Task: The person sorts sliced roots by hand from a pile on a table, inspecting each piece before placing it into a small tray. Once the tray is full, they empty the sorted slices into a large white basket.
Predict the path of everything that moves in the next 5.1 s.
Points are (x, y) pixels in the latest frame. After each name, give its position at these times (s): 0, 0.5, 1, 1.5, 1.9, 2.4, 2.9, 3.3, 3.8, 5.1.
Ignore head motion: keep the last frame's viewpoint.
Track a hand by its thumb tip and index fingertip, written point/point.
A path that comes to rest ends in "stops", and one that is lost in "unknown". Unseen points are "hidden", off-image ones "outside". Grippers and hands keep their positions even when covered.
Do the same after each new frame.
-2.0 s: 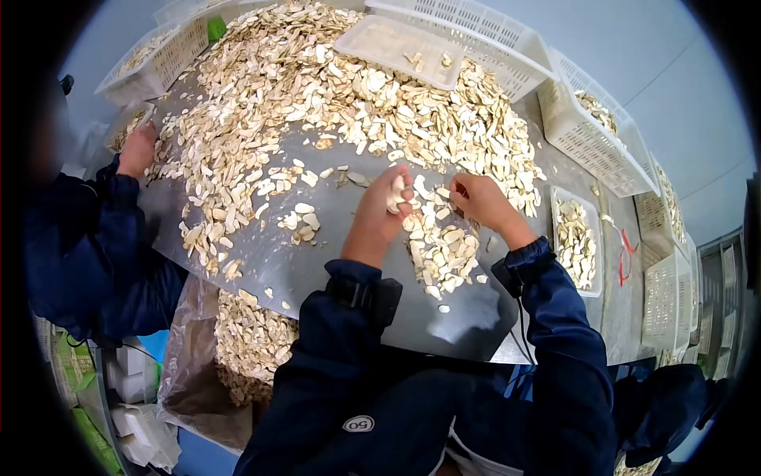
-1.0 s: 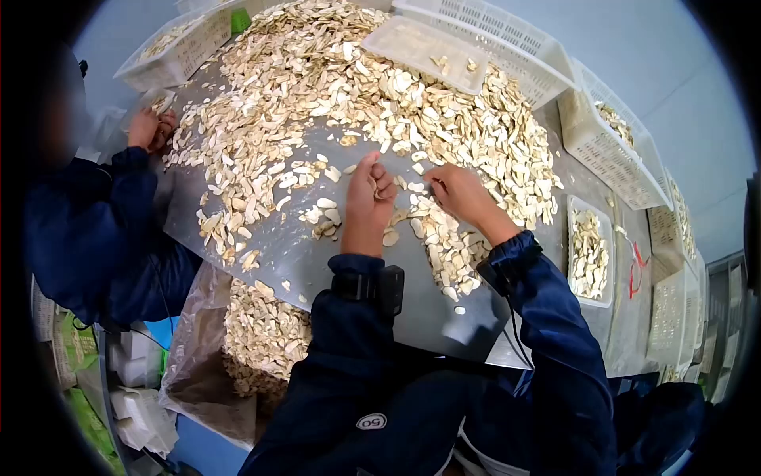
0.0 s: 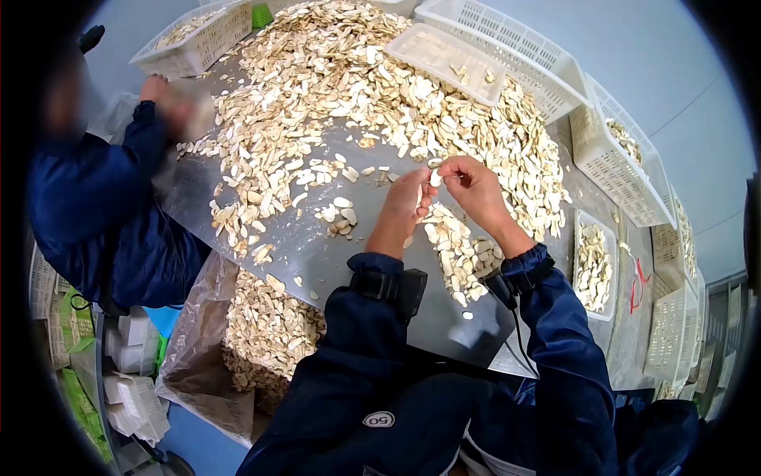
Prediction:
left hand: (424, 169)/(431, 179) (415, 166)/(416, 170) (408, 161)/(409, 163) (406, 159)/(405, 169) (404, 165)/(407, 175) (413, 162)/(415, 164) (419, 169)/(422, 166) (421, 169)/(423, 167) (420, 170)/(422, 167) (440, 173)/(443, 180)
right hand: (448, 178)/(444, 171) (449, 181)/(442, 175) (425, 222)/(418, 215) (422, 227)/(419, 220) (432, 211)/(429, 206) (522, 216)/(519, 212) (510, 213)/(508, 208) (484, 209)/(486, 209) (527, 137)/(518, 136) (488, 209)/(486, 206)

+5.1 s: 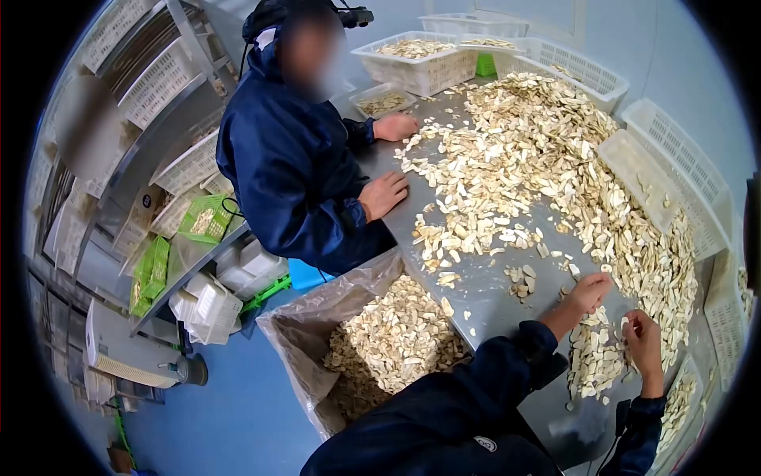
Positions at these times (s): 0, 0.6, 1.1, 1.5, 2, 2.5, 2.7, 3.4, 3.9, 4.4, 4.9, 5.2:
handful of pale root slices: hidden hidden hidden hidden hidden hidden (602, 311) (598, 302) (613, 336) (628, 397) (642, 408) (638, 405)
left hand: (609, 280)/(609, 287) (623, 301)/(619, 307) (624, 302)/(617, 311) (624, 302)/(618, 310) (623, 307)/(622, 309) (620, 306)/(621, 309) (617, 294)/(617, 299) (610, 275)/(612, 284) (628, 312)/(628, 323) (616, 403)/(628, 393) (536, 370)/(543, 354) (536, 370)/(541, 351)
right hand: (630, 325)/(629, 321) (621, 318)/(622, 305) (623, 316)/(620, 315) (620, 317)/(618, 327) (616, 318)/(610, 329) (612, 318)/(606, 330) (610, 320)/(605, 330) (609, 368)/(605, 369) (636, 369)/(623, 356) (641, 387)/(639, 382) (653, 397)/(648, 394) (644, 393)/(639, 393)

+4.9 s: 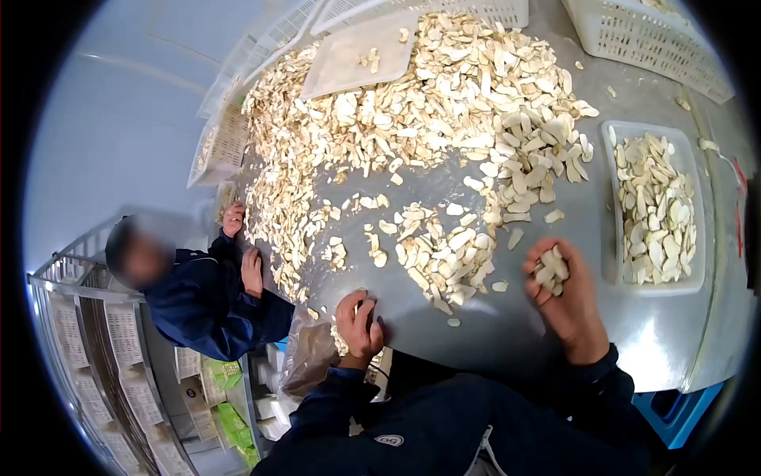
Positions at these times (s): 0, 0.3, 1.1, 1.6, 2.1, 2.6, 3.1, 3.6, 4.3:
handful of pale root slices: (551, 270) (533, 274) (506, 290) (492, 291) (484, 294) (493, 288) (527, 261) (534, 260) (526, 263)
oval cream root slice: hidden hidden hidden hidden (412, 263) (391, 257) hidden hidden hidden
left hand: (376, 319)/(370, 302) (379, 317)/(372, 298) (397, 296)/(399, 289) (401, 278)/(400, 272) (405, 273)/(405, 268) (388, 270)/(385, 263) (503, 317)/(510, 302) (394, 268)/(392, 259) (400, 256)/(402, 251)
right hand: (562, 241)/(543, 248) (537, 248)/(518, 260) (509, 258)/(486, 259) (489, 266)/(469, 258) (480, 265)/(459, 266) (488, 260)/(469, 257) (529, 231)/(509, 224) (536, 230)/(516, 221) (526, 233)/(507, 227)

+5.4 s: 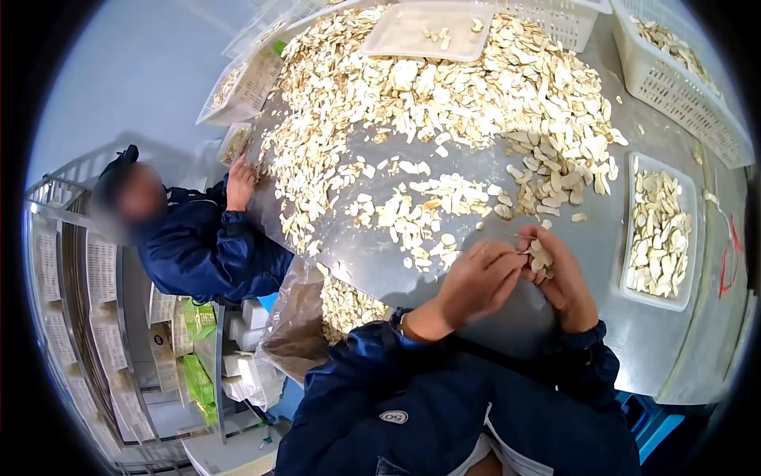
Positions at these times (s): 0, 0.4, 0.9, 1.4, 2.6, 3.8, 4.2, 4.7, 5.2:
handful of pale root slices: (539, 261) (540, 261) (540, 260) (541, 261) (526, 256) (519, 263) (525, 256) (529, 267) (533, 266)
long white root slice: hidden hidden hidden hidden hidden (507, 258) (485, 245) hidden hidden
left hand: (515, 271)/(522, 264) (442, 197)/(443, 194) (432, 192)/(434, 186) (430, 196)/(434, 187) (507, 260)/(517, 245) (502, 269)/(505, 249) (481, 253)/(492, 229) (475, 234)/(486, 238) (431, 208)/(433, 204)
right hand: (542, 230)/(523, 231) (541, 233)/(524, 234) (543, 231)/(531, 234) (541, 233)/(530, 234) (510, 256)/(507, 247) (506, 266)/(500, 259) (519, 259)/(510, 248) (521, 257)/(513, 255) (532, 243)/(520, 251)

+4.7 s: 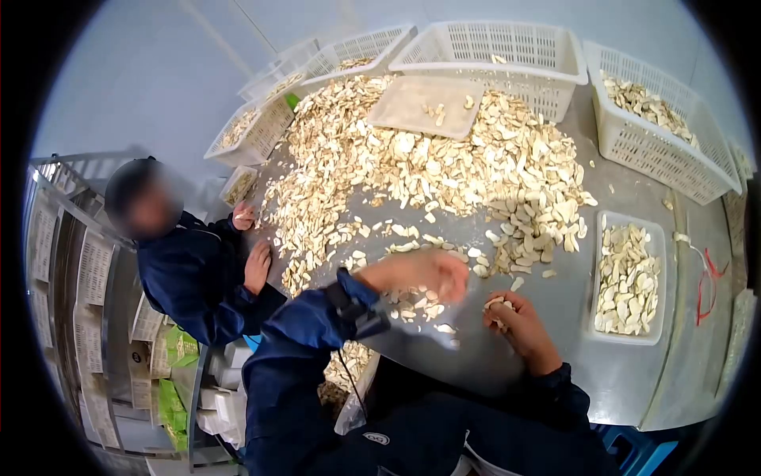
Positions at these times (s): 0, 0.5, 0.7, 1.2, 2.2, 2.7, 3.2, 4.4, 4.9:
left hand: (453, 287)/(463, 290) (418, 265)/(420, 262) (434, 310)/(436, 307) (425, 302)/(427, 298) (424, 284)/(426, 272) (402, 268)/(398, 251) (392, 248)/(387, 240) (384, 284)/(381, 269) (412, 289)/(415, 278)
right hand: (493, 306)/(486, 305) (503, 295)/(493, 302) (503, 294)/(493, 298) (505, 291)/(495, 294) (507, 292)/(506, 282) (500, 294)/(496, 290) (499, 296)/(497, 293) (458, 273)/(462, 259) (477, 271)/(471, 266)

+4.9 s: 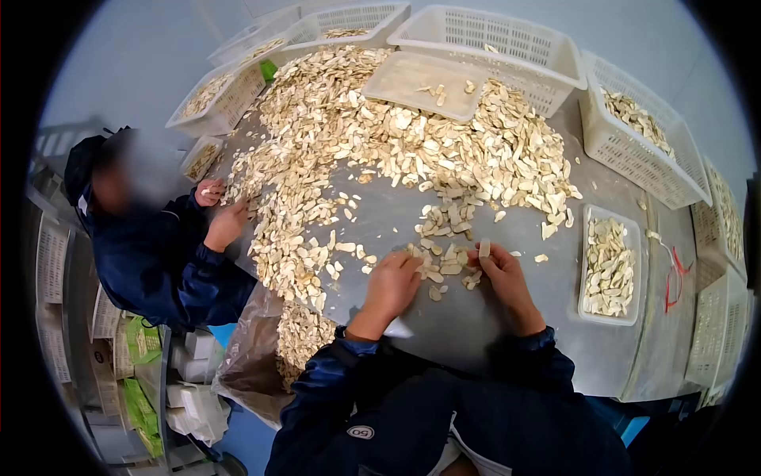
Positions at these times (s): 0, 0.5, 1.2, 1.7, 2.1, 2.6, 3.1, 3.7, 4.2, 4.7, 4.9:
broad pale root slice: (417, 255) (408, 267) (429, 281) (437, 285) (439, 286) stops
left hand: (417, 273)/(420, 261) (402, 273)/(404, 260) (423, 290)/(425, 273) (435, 290)/(432, 281) (437, 291)/(436, 284) (432, 290)/(435, 281) (436, 283)/(435, 277) (398, 254)/(395, 246) (405, 262)/(406, 253) (428, 252)/(426, 243) (410, 256)/(411, 250)
right hand: (483, 255)/(474, 249) (486, 262)/(488, 248) (440, 283)/(436, 273) (446, 293)/(443, 275) (447, 293)/(443, 274) (456, 282)/(452, 271) (443, 295)/(449, 290) (454, 284)/(453, 270) (464, 276)/(458, 273) (460, 276)/(454, 275) (459, 277)/(452, 277)

